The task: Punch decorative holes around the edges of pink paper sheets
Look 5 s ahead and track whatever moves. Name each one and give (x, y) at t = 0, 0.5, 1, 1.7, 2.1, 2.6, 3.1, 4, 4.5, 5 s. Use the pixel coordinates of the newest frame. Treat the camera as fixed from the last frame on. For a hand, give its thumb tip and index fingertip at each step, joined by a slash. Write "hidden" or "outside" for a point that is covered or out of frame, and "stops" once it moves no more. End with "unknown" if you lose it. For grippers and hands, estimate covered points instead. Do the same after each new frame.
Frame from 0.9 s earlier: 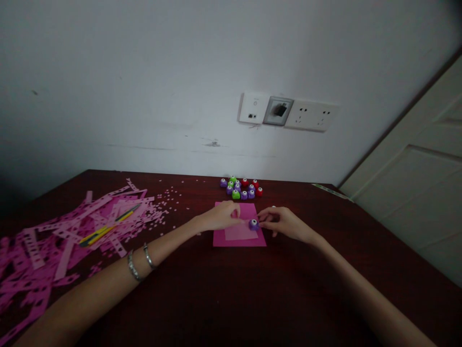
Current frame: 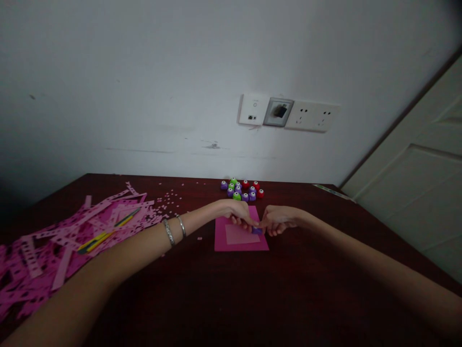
purple craft punch: (256, 230) (256, 230) (256, 229) (265, 229) (276, 228) stops
purple craft punch: (230, 193) (230, 193) (230, 193) (230, 193) (230, 193) (230, 193) (230, 193) (233, 186) (244, 221) (252, 228)
left hand: (260, 232)/(250, 231) (259, 228)/(250, 230) (252, 258)/(250, 238) (246, 262)/(245, 240) (243, 259)/(241, 240) (240, 242)/(239, 225) (224, 195)/(223, 193) (234, 192)/(231, 190) (246, 227)/(243, 220) (253, 236)/(252, 230)
right hand: (257, 229)/(265, 234) (257, 230)/(261, 232) (258, 226)/(262, 225) (267, 233)/(263, 229) (278, 231)/(278, 231) (280, 220)/(278, 220) (264, 232)/(261, 235) (268, 225)/(263, 228) (266, 226)/(261, 223) (257, 236)/(253, 230)

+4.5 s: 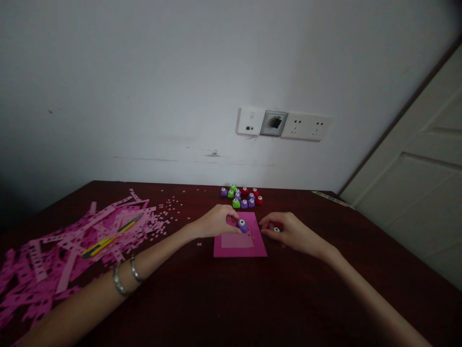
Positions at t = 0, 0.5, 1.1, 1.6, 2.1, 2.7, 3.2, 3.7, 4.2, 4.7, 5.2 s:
purple craft punch: (242, 227) (249, 233) (262, 238) (262, 238) (262, 233) (259, 235) (260, 234) (260, 234) (260, 234) (260, 235) (256, 236)
left hand: (244, 233)/(242, 226) (251, 241)/(250, 235) (223, 234)/(222, 229) (223, 231)/(223, 232) (226, 224)/(227, 224) (227, 225)/(228, 225) stops
right hand: (263, 232)/(259, 229) (255, 241)/(251, 236) (269, 245)/(264, 239) (267, 244)/(263, 239) (265, 239)/(262, 234) (264, 240)/(260, 234) (263, 239)/(260, 235) (263, 239)/(261, 234) (264, 239)/(261, 234) (265, 240)/(261, 235) (261, 242)/(256, 237)

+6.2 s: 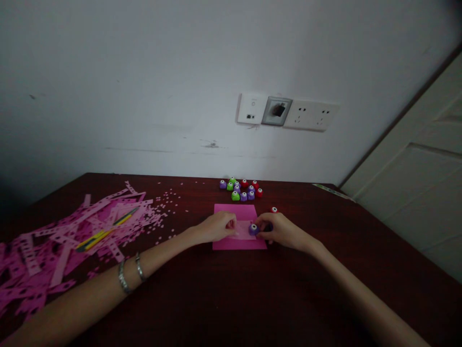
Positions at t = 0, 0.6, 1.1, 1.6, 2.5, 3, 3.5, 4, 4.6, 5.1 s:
purple craft punch: (253, 229) (253, 229) (254, 230) (254, 231) (252, 231) (252, 229) (265, 232) (276, 230) stops
left hand: (237, 234)/(233, 230) (242, 213)/(235, 221) (256, 217)/(245, 224) (261, 228)/(248, 234) (245, 228)/(243, 230) (234, 250)/(238, 240) (232, 250)/(236, 241) (231, 250)/(234, 242) (225, 215)/(228, 210) unknown
right hand: (258, 235)/(254, 230) (257, 224)/(263, 228) (251, 226)/(263, 235) (251, 233)/(258, 235) (254, 226)/(262, 232) (256, 234)/(252, 228) (270, 237)/(266, 235) (283, 233)/(278, 228) (268, 220)/(263, 222) (260, 230)/(258, 236)

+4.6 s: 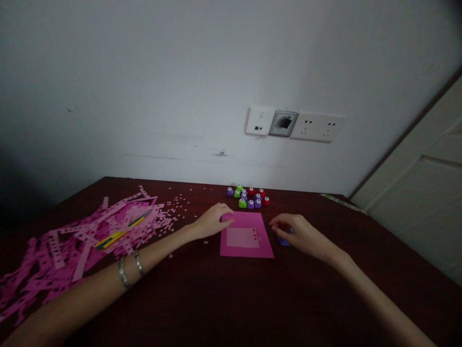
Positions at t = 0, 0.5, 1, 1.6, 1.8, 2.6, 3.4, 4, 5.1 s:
green craft punch: (243, 203) (242, 203) (242, 203) (249, 226) (250, 231) (261, 235) (272, 235) (270, 235) (266, 237)
right hand: (276, 229)/(270, 230) (268, 238)/(265, 244) unknown

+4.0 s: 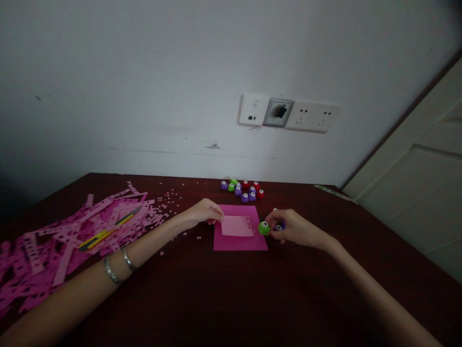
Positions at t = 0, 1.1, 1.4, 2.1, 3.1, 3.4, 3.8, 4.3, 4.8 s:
green craft punch: (264, 228) (260, 230) (259, 232) (255, 236) stops
left hand: (225, 220)/(224, 219) (226, 221)/(226, 219) (227, 222)/(226, 220) (229, 226)/(232, 223) (236, 221)/(236, 224) (248, 217)/(241, 226) (261, 231)/(248, 236) (260, 241)/(250, 239) (253, 231)/(244, 231)
right hand: (269, 234)/(266, 230) (265, 237)/(261, 232) (264, 237)/(259, 232) (263, 240)/(257, 235) (260, 232)/(263, 231) (255, 235)/(268, 241) (254, 237)/(267, 241) (255, 239)/(259, 240) (259, 238)/(264, 241)

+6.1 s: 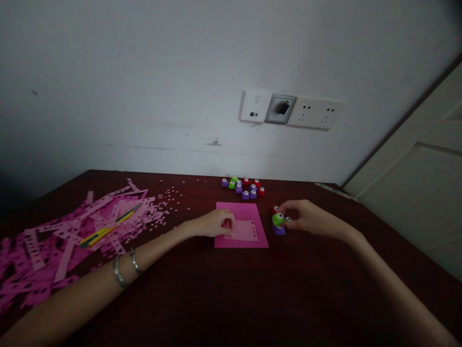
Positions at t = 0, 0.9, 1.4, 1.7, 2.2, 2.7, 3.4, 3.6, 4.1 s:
green craft punch: (278, 220) (301, 214) (301, 214) (301, 214) (301, 214) (301, 214) (301, 214) (301, 214) hidden
purple craft punch: (224, 183) (224, 183) (224, 184) (224, 184) (224, 181) (236, 212) (245, 223) (247, 225) (271, 224)
left hand: (233, 237)/(232, 230) (234, 235)/(232, 230) (225, 188)/(222, 184) (226, 188)/(223, 187) (224, 186)/(222, 185) (237, 218)/(236, 213) (244, 230)/(243, 226) (246, 231)/(245, 226) (251, 222)/(255, 221)
right hand: (282, 224)/(278, 221) (299, 208)/(297, 206) (278, 216)/(274, 217) (278, 216)/(274, 218) (278, 216)/(274, 218) (271, 222)/(266, 224) (250, 230)/(244, 225) (251, 233)/(247, 227) (278, 231)/(272, 228)

